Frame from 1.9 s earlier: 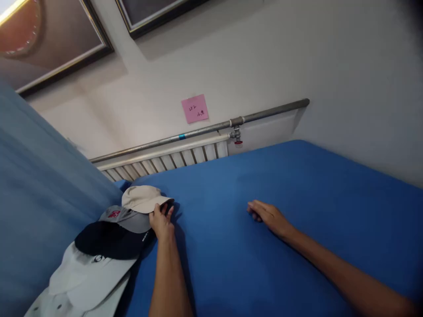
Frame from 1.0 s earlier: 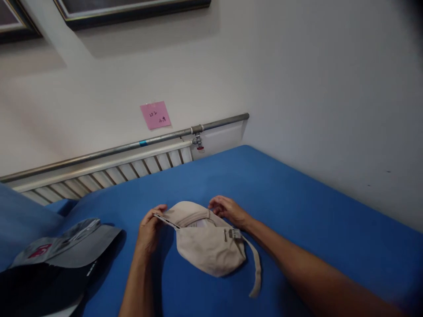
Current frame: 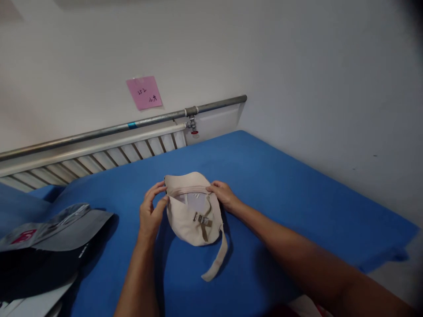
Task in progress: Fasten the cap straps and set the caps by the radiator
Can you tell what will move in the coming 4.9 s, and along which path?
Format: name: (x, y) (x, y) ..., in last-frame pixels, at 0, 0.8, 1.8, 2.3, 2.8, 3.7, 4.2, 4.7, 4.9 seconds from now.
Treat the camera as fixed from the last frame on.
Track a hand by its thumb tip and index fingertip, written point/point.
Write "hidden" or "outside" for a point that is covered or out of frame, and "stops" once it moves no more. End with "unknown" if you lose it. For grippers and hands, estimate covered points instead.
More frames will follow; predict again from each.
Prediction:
beige baseball cap: (193, 210) (193, 208) (182, 206) (178, 205) stops
left hand: (167, 196)/(168, 187) (188, 211)/(188, 207) (175, 209)/(176, 213) (166, 207)/(167, 208) (169, 214)/(173, 213) (179, 215)/(178, 214) (181, 215)/(180, 214) (183, 214)/(182, 214) (185, 213)/(184, 214)
right hand: (207, 188)/(210, 190) (206, 188)/(208, 190) (216, 198)/(208, 202) (205, 249)/(207, 249) (200, 217)/(191, 216) (193, 213)/(195, 215) (192, 215)/(194, 217) stops

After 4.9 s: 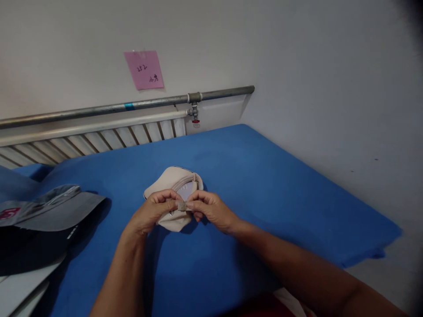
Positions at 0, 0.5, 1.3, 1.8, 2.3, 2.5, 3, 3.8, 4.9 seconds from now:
beige baseball cap: (175, 196) (176, 197) (178, 198) (179, 199) (179, 199) (179, 199) (181, 200) (181, 205) (179, 204)
left hand: (182, 202)/(180, 203) (183, 205)/(182, 203) (182, 201)/(181, 203) (177, 192)/(182, 202) (182, 220)/(171, 219) (182, 221)/(172, 220) (183, 227)/(174, 225) (181, 230)/(173, 227) (180, 221)/(185, 223)
right hand: (188, 203)/(189, 207) (188, 207)/(190, 203) (193, 206)/(188, 202) (194, 204)/(192, 205) (187, 215)/(186, 210) (185, 223)/(188, 219) (184, 226)/(194, 225) (181, 226)/(195, 226) (183, 210)/(185, 208)

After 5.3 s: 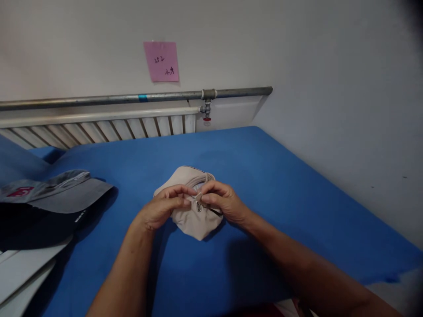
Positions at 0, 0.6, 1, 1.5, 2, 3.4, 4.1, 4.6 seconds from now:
left hand: (192, 204)/(195, 194) (193, 202)/(192, 192) (192, 201)/(191, 192) (192, 202)/(190, 191) (191, 200)/(187, 191) (196, 210)/(196, 199) (196, 208)/(192, 206) (196, 201)/(191, 203)
right hand: (200, 198)/(201, 196) (201, 205)/(207, 208) (197, 208)/(202, 208) (197, 208)/(200, 206) (197, 206)/(196, 200) (200, 205)/(196, 205) (200, 207)/(196, 203) (203, 204)/(203, 206)

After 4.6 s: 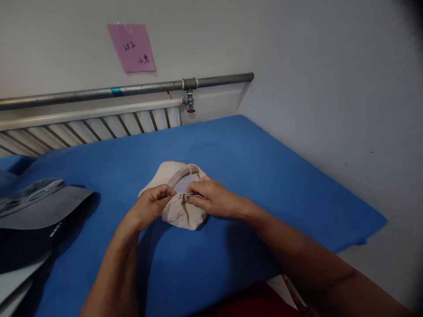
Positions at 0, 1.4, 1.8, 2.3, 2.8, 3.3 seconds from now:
left hand: (180, 197)/(177, 199) (178, 198)/(180, 187) (175, 197)/(175, 191) (175, 202)/(175, 195) (175, 194)/(171, 197) (175, 201)/(174, 207)
right hand: (188, 198)/(189, 201) (192, 201)/(186, 204) (191, 201)/(187, 203) (191, 201)/(186, 202) (188, 204)/(186, 205) (192, 197)/(188, 190)

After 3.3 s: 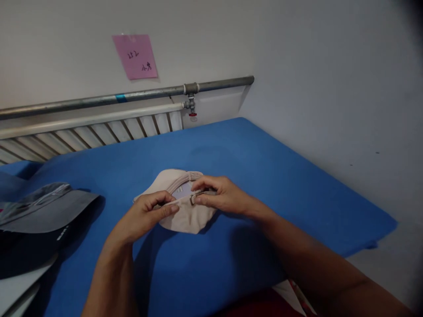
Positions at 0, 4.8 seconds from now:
beige baseball cap: (181, 201) (166, 194)
left hand: (179, 205)/(177, 211) (120, 184)/(130, 171)
right hand: (195, 201)/(191, 194) (193, 176)/(187, 183)

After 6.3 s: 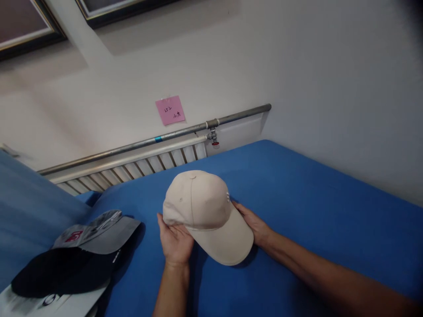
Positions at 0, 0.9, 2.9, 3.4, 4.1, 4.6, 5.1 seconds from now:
beige baseball cap: (206, 213) (195, 224) (278, 148) stops
right hand: (227, 202)/(223, 210) (228, 212)/(221, 215) (302, 150)/(296, 152) (307, 154)/(303, 156) (252, 210)/(249, 210) (235, 225)/(233, 227) (237, 225)/(234, 227)

